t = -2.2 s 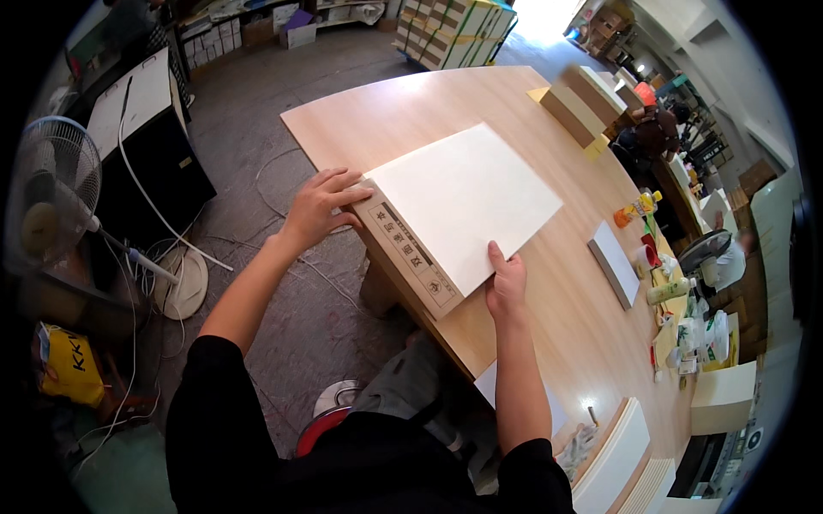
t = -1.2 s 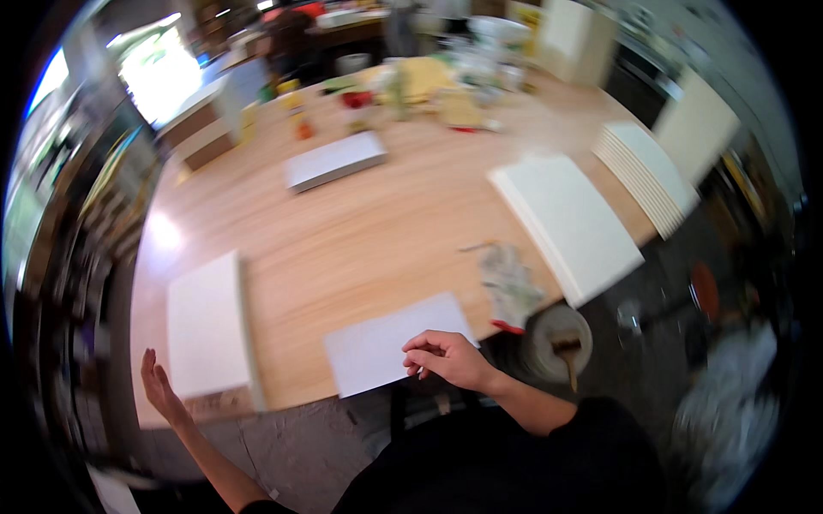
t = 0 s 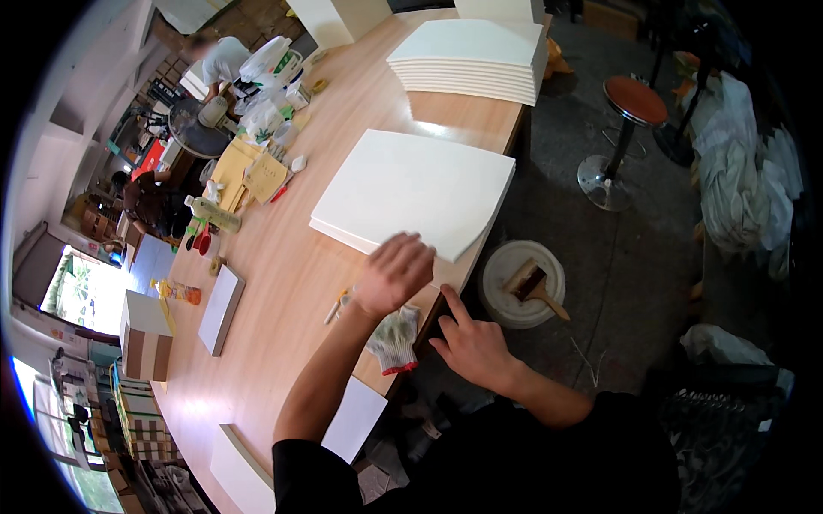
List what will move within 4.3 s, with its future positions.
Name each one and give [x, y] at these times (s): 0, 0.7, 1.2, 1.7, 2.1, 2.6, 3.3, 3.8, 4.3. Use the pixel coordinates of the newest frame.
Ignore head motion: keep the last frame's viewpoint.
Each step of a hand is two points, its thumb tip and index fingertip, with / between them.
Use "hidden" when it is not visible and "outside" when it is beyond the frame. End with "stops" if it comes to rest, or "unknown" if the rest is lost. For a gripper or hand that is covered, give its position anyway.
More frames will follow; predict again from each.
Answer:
cream paper pad: [415, 193] [416, 198] [413, 183] [387, 190] [290, 306] [297, 369] [293, 380] [292, 382] [274, 395]
left hand: [425, 264]/[433, 246] [431, 272]/[436, 251] [428, 237]/[419, 231] [345, 243]/[348, 233] [224, 375]/[220, 349] [290, 420]/[299, 422] [335, 462]/[312, 454] [336, 464]/[310, 453] [315, 451]/[278, 444]
right hand: [436, 343]/[452, 331] [437, 340]/[454, 329] [451, 285]/[457, 271] [500, 210]/[473, 231] [380, 297]/[363, 287] [340, 336]/[339, 333] [348, 350]/[349, 342] [348, 358]/[345, 347] [357, 351]/[357, 344]

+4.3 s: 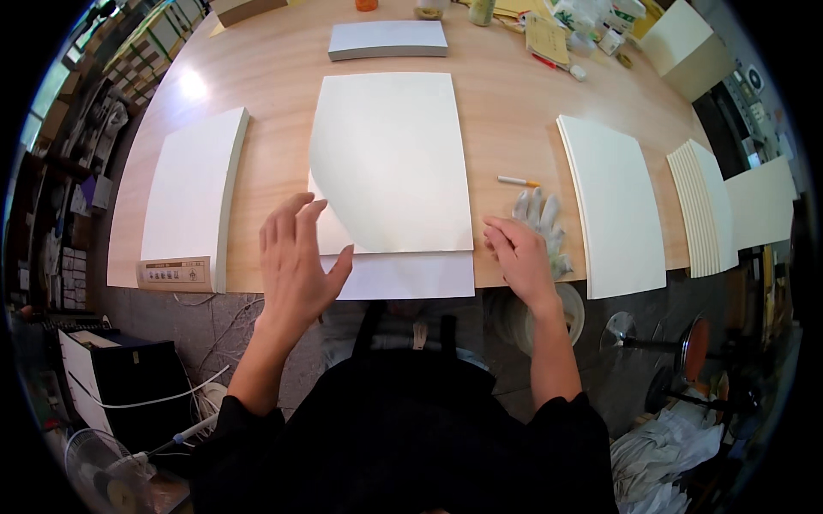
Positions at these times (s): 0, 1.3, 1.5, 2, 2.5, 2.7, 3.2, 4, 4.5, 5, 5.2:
cream paper pad: [391, 161] [384, 147] [384, 146] [385, 142] [390, 141] [383, 146] [386, 154] [181, 186] [188, 198] [191, 189] [191, 189]
brown printed label with white back: [401, 274] [397, 237] [399, 238] [405, 236] [433, 239] [403, 236] [400, 232] [199, 256] [195, 264] [174, 273] [174, 273]
gray work glove with red cuff: [543, 229] [543, 229] [543, 229] [519, 243] [352, 265] [404, 250] [521, 248] [530, 258] stops
left hand: [339, 250]/[321, 203] [365, 236]/[342, 227] [363, 237]/[350, 215] [374, 229]/[455, 218] [418, 220]/[467, 224] [391, 226]/[464, 217] [372, 250]/[375, 233] [171, 275]/[156, 257] [173, 283]/[159, 259] [456, 206]/[474, 193] [579, 269]/[602, 265]
right hand: [492, 229]/[488, 221] [449, 228]/[467, 226] [448, 227]/[463, 223] [522, 239]/[523, 227] [328, 277]/[317, 264] [406, 273]/[404, 262] [522, 238]/[527, 227] [234, 165]/[237, 158] [230, 182]/[239, 182] [426, 320]/[420, 309] [492, 312]/[491, 303]

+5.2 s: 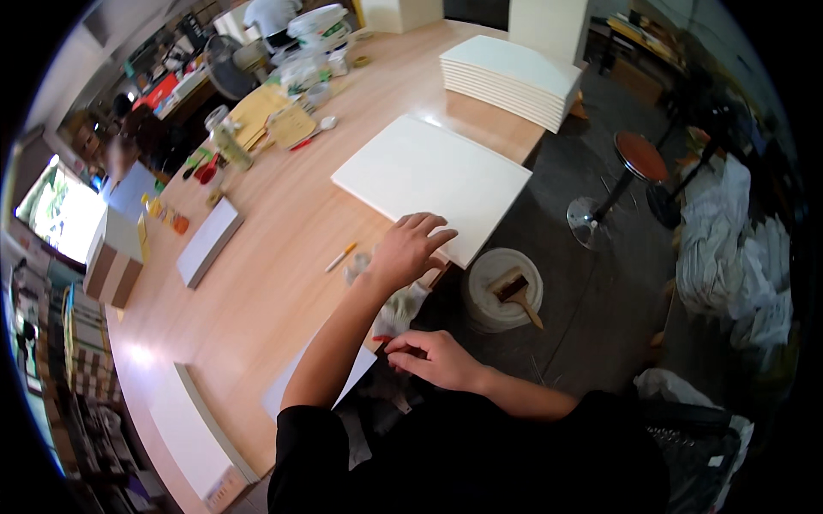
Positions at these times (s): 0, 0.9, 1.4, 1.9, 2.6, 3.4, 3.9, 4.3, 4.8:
cream paper pad: [433, 184] [440, 181] [439, 180] [431, 170] [343, 206] [279, 313] [277, 321] stops
left hand: [440, 257]/[449, 236] [440, 246]/[451, 231] [445, 243]/[448, 231] [440, 215]/[430, 211] [260, 249]/[258, 215] [259, 365]/[260, 380] [288, 418]/[269, 404] [298, 426]/[271, 407] [292, 414]/[260, 398]
right hand: [394, 357]/[392, 351] [439, 308]/[443, 294] [449, 293]/[465, 259] [469, 236]/[484, 220] [438, 241]/[419, 227] [340, 303]/[338, 293] [344, 306]/[345, 301] [344, 313]/[344, 303] [344, 310]/[340, 297]

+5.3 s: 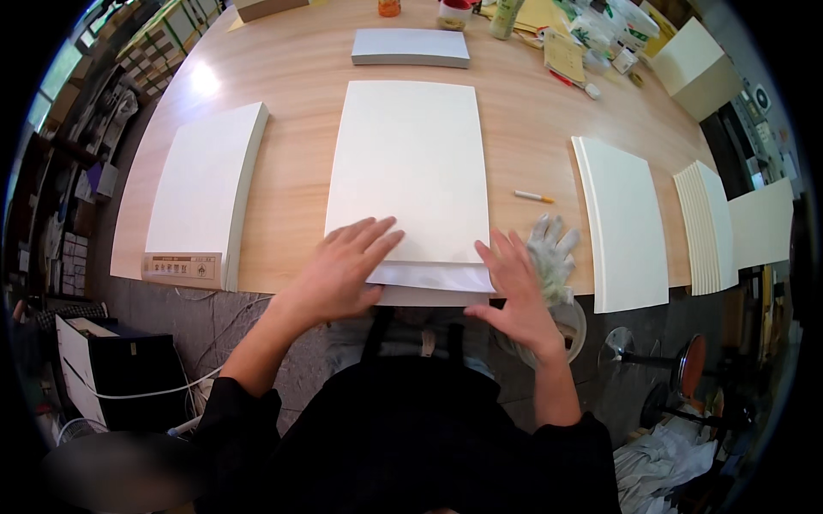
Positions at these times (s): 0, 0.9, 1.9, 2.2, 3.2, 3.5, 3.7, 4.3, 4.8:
cream paper pad: [409, 173] [411, 159] [405, 160] [415, 156] [207, 171] [206, 196] [207, 188] [203, 181] [203, 181]
brown printed label with white back: [181, 267] [181, 267] [181, 267] [181, 267] [199, 260] [199, 261] [198, 260] [179, 268] [179, 268]
brown printed label with white back: [424, 279] [426, 241] [421, 244] [426, 240] [209, 255] [204, 259] [201, 259] [179, 268] [179, 268]
gray work glove with red cuff: [550, 260] [550, 260] [379, 281] [554, 255] [557, 268] stops
left hand: [382, 282]/[395, 244] [421, 228]/[470, 218] [436, 217]/[471, 233] [412, 239]/[456, 223] [172, 271]/[160, 250] [178, 279]/[159, 254] [177, 273]/[160, 250] [588, 273]/[596, 268] [588, 280]/[609, 277]
right hand: [473, 303]/[475, 261] [510, 221]/[513, 212] [360, 273]/[354, 261] [550, 259]/[548, 249] [257, 155]/[256, 150] [235, 176]/[247, 174] [244, 170]/[258, 166] [547, 326]/[538, 318] [547, 314]/[564, 301]

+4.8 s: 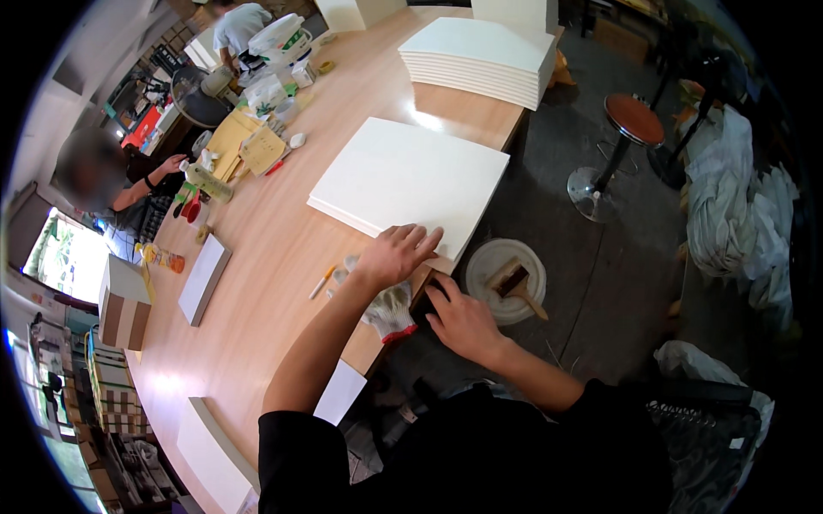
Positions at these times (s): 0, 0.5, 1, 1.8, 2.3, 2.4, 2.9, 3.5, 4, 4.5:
cream paper pad: [414, 184] [412, 183] [411, 173] [388, 162] [303, 239] [277, 253] [277, 342] [287, 335] [273, 355] [271, 354]
left hand: [431, 257]/[438, 235] [424, 257]/[432, 241] [418, 239]/[423, 221] [361, 192]/[359, 187] [238, 298]/[228, 280] [185, 345]/[188, 324] [264, 400]/[273, 407] [274, 427]/[272, 426] [309, 447]/[287, 436] [308, 446]/[285, 435]
right hand: [433, 318]/[433, 295] [427, 312]/[439, 304] [432, 270]/[440, 244] [450, 234]/[461, 222] [386, 261]/[368, 245] [346, 279]/[328, 260] [321, 316]/[320, 309] [328, 319]/[333, 314] [332, 333]/[331, 322] [332, 334]/[331, 324]

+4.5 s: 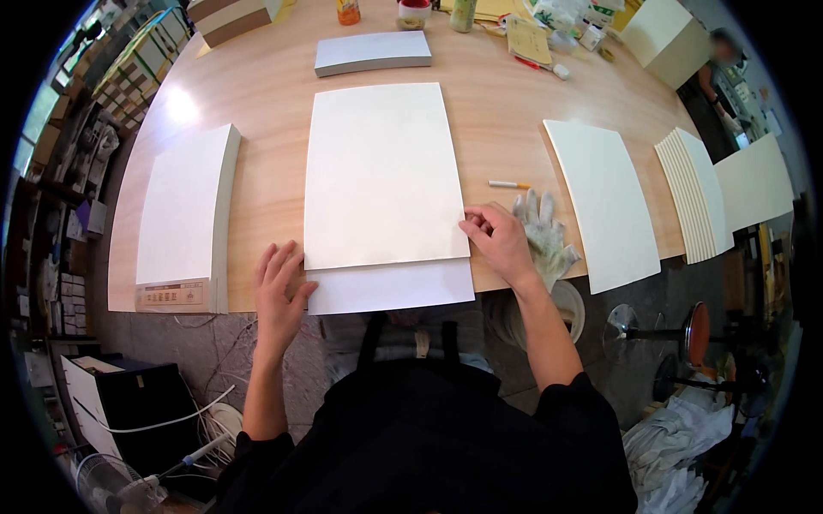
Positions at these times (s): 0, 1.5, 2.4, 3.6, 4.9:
cream paper pad: [383, 176] [381, 170] [380, 160] [379, 125] [179, 212]
brown printed label with white back: [391, 285] [397, 245] [383, 258] hidden [166, 308]
gray work glove with red cuff: [544, 239] [544, 239] [420, 251] [534, 248] [534, 248]
left hand: [310, 286]/[300, 256] [361, 244]/[340, 235] [386, 243]/[453, 224] [317, 153]/[316, 150] [256, 196]/[247, 165]
right hand: [464, 225]/[468, 216] [446, 236]/[465, 235] [414, 273]/[406, 262] [457, 145]/[439, 153] [393, 336]/[385, 334]

